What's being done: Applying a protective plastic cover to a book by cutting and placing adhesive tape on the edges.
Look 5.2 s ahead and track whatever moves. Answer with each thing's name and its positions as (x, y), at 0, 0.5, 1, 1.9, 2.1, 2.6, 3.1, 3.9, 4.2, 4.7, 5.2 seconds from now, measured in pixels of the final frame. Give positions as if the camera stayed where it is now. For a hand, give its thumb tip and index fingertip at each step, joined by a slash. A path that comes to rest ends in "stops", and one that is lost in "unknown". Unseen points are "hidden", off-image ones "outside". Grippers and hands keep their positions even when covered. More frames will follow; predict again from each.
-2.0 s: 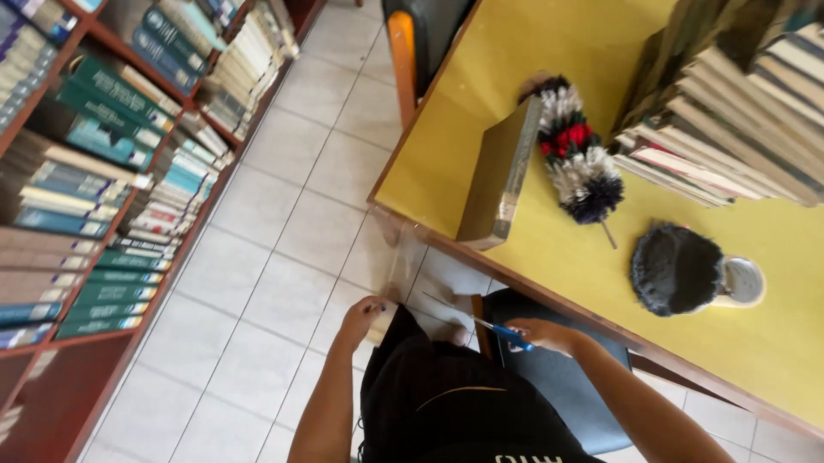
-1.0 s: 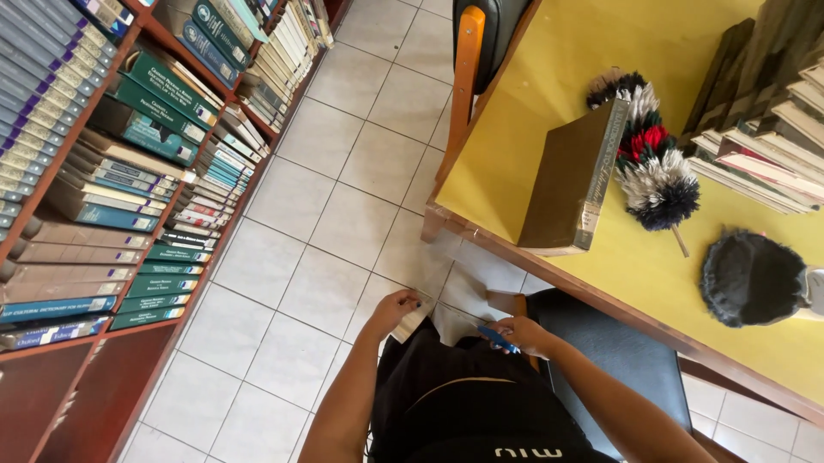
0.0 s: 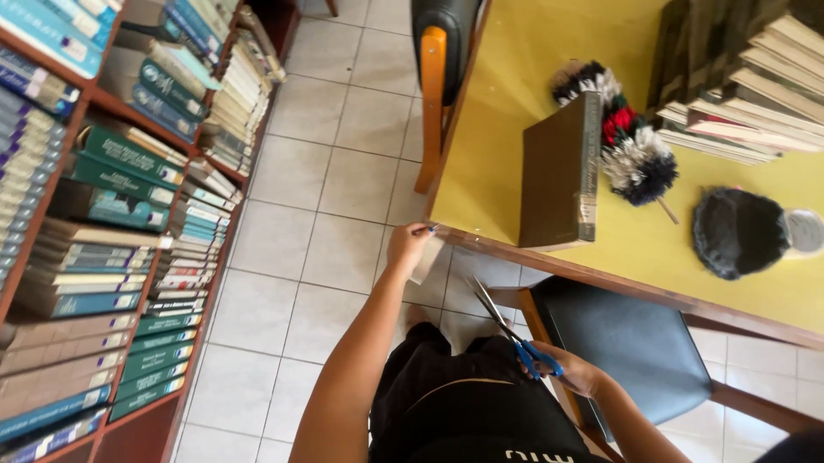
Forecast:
blue-handled scissors: (515, 340) (537, 341) (560, 343) (622, 380) (622, 378) (627, 371) (584, 352) (532, 325) (535, 325) (522, 323) (661, 316)
left hand: (433, 231)/(432, 230) (432, 224)/(420, 242) (434, 225)/(414, 228) (449, 252)/(445, 246) (448, 249)/(447, 247) (453, 253)/(450, 249) (455, 276)/(451, 277) (447, 314)/(431, 311) (451, 316)/(434, 312) (452, 323)/(436, 316) (453, 325)/(450, 313)
right hand: (533, 368)/(521, 365) (556, 373)/(537, 365) (581, 373)/(560, 366) (644, 399)/(619, 399) (647, 402)/(620, 396) (646, 396)/(626, 394) (607, 371)/(594, 355) (552, 332)/(539, 330) (554, 330)/(540, 329) (536, 332)/(531, 334) (665, 334)/(654, 324)

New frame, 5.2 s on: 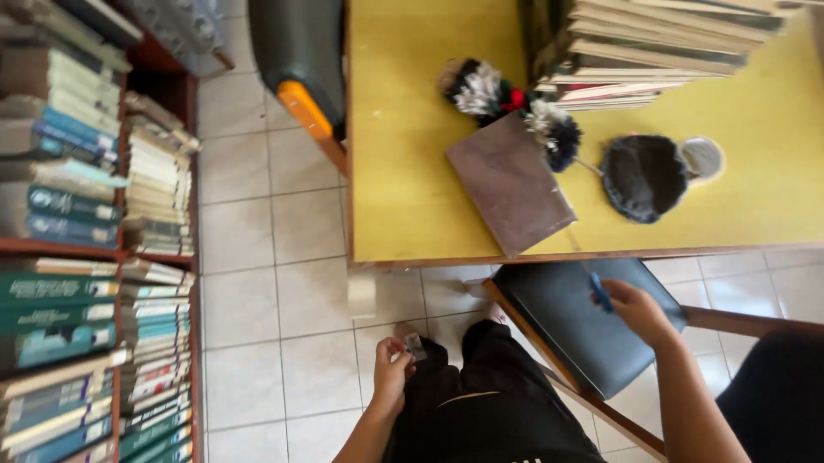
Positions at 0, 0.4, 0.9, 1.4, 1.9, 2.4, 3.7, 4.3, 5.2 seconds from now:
brown book, A Handbook to Literature: (510, 183) (510, 183) (510, 183) (503, 185) (485, 184) (487, 185) (496, 182) (501, 183) (503, 191)
blue-handled scissors: (595, 280) (659, 210) stops
piece of clear tape: (413, 346) (499, 272) (572, 223) (597, 182) (579, 183) (523, 213) (515, 230) (515, 234) (505, 239)
left hand: (408, 353)/(402, 342) (510, 275)/(500, 260) (575, 231)/(560, 213) (506, 239)/(482, 212) (491, 249)/(481, 218) (495, 217)/(495, 219) (515, 224)/(502, 246) (508, 235)/(497, 250) (498, 232)/(494, 247)
right hand: (601, 298)/(591, 291) (656, 250)/(677, 233) (582, 225)/(580, 219) (600, 199)/(600, 180) (603, 214)/(589, 182) (542, 204)/(529, 211) (524, 224)/(525, 235) (522, 238)/(527, 208) (511, 247)/(523, 233)

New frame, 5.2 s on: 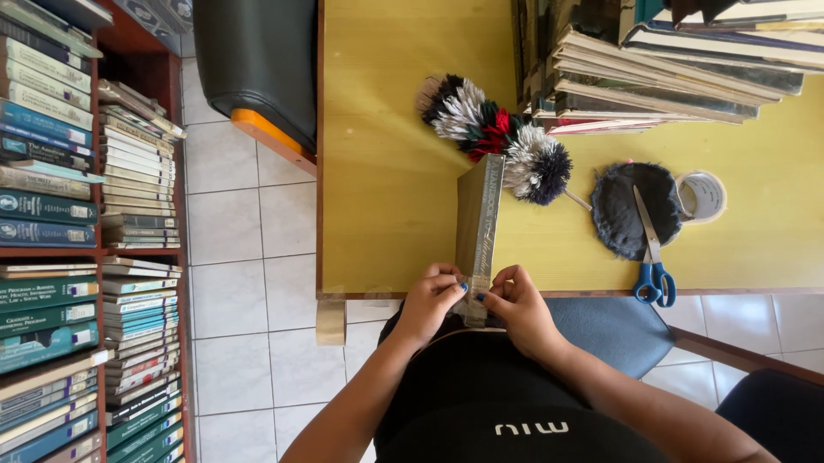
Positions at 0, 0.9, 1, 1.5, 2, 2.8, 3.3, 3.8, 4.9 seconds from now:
brown book, A Handbook to Literature: (479, 234) (480, 236) (480, 236) (478, 235) (477, 236) (478, 237) (478, 238) (474, 238) (446, 235)
left hand: (466, 288)/(462, 301) (463, 290)/(459, 301) (464, 290)/(460, 300) (463, 289)/(461, 297) (460, 291)/(456, 300) (462, 297)/(452, 305) (464, 297)/(458, 303) (445, 287)/(452, 274) (431, 296)/(422, 295)
right hand: (483, 296)/(497, 281) (481, 298)/(496, 287) (481, 298)/(495, 287) (481, 297)/(493, 289) (471, 313)/(486, 294) (471, 301)/(481, 289) (487, 280)/(487, 292) (479, 278)/(479, 290) (649, 264)/(647, 246)

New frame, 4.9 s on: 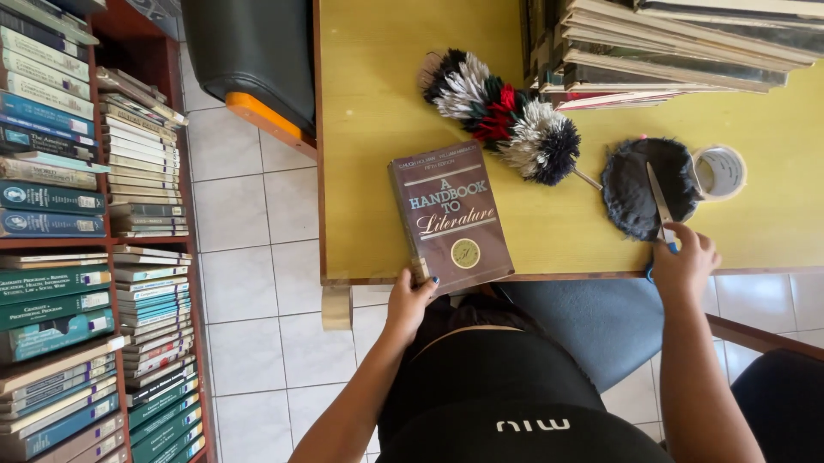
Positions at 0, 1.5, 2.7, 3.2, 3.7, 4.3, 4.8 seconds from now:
blue-handled scissors: (664, 219) (672, 240) (539, 314) (479, 326) (467, 334) (445, 338) (443, 345)
left hand: (436, 280)/(427, 279) (380, 307)/(374, 294) (382, 341)/(366, 307) (379, 357)/(359, 318) (381, 343)/(366, 319) (377, 345)/(352, 316) (373, 347)/(345, 316)
right hand: (663, 244)/(661, 225) (675, 272)/(685, 267) (561, 336)/(546, 326) (515, 330)/(506, 318) (500, 337)/(493, 330) (479, 340)/(471, 332) (471, 350)/(465, 344)

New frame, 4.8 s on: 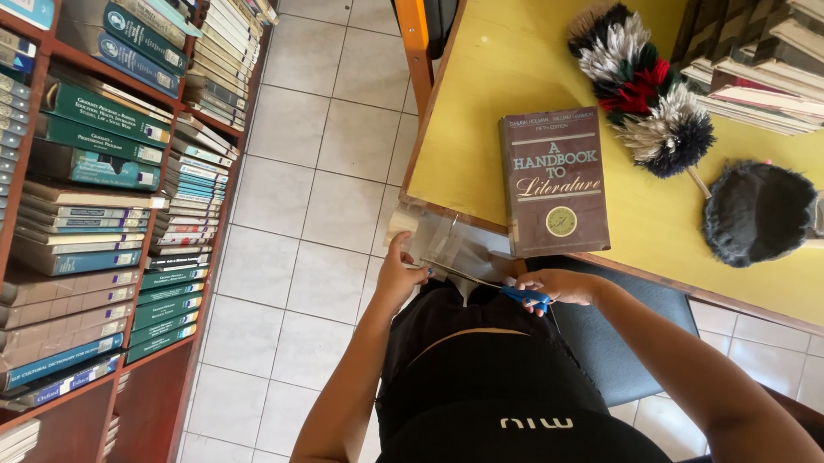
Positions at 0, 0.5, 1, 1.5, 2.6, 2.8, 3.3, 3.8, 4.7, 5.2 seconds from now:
blue-handled scissors: (500, 288) (544, 301) (712, 234) (722, 233) stops
piece of clear tape: hidden (443, 278) (538, 252) (607, 250) (597, 238) (595, 240) (594, 240) (596, 242) (598, 244) (609, 246)
left hand: (428, 270)/(407, 234) (429, 281)/(415, 243) (535, 250)/(530, 224) (606, 246)/(604, 220) (588, 239)/(589, 228) (586, 239)/(588, 229) (586, 241)/(587, 229) (592, 248)/(593, 245) (595, 241)/(599, 255) (605, 245)/(612, 249)
right hand: (522, 304)/(514, 299) (567, 312)/(555, 305) (709, 279)/(722, 259) (622, 251)/(610, 247) (606, 243)/(610, 225) (606, 244)/(610, 224) (603, 245)/(608, 224) (596, 246)/(602, 225) (595, 245)/(597, 238) (608, 246)/(607, 239)

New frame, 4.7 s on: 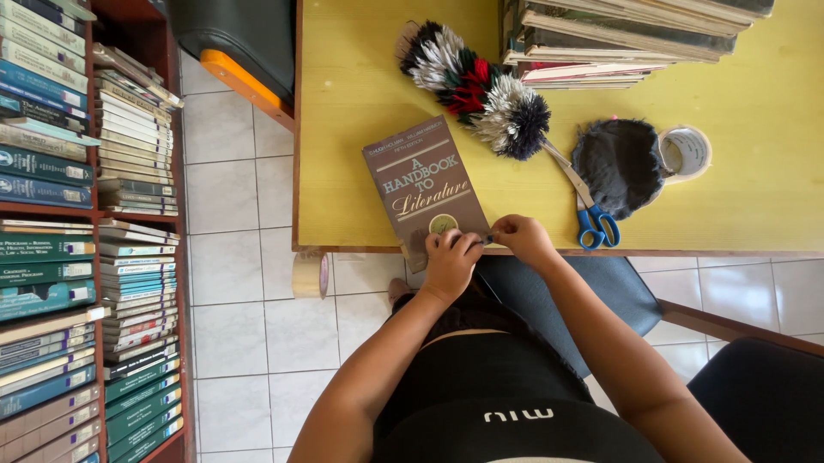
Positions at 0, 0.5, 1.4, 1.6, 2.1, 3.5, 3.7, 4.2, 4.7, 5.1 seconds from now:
brown book, A Handbook to Literature: (426, 192) (425, 190) (422, 191) (421, 189) (423, 188) (427, 190) (427, 190) (428, 194) (432, 197) (437, 220)
left hand: (473, 239)/(479, 251) (476, 242)/(481, 245) (473, 249)/(481, 245) (471, 248)/(480, 243) (479, 249)/(480, 253) (478, 244)/(483, 243) (472, 246)/(480, 243) (397, 185)/(390, 158) (379, 168)/(366, 149) (381, 229)/(359, 220)
right hand: (492, 237)/(494, 230) (496, 237)/(496, 230) (487, 248)/(480, 229) (481, 248)/(479, 229) (499, 241)/(491, 233) (498, 244)/(493, 247) (499, 245)/(495, 252) (498, 244)/(496, 252) (514, 233)/(511, 239) (623, 178)/(626, 155)

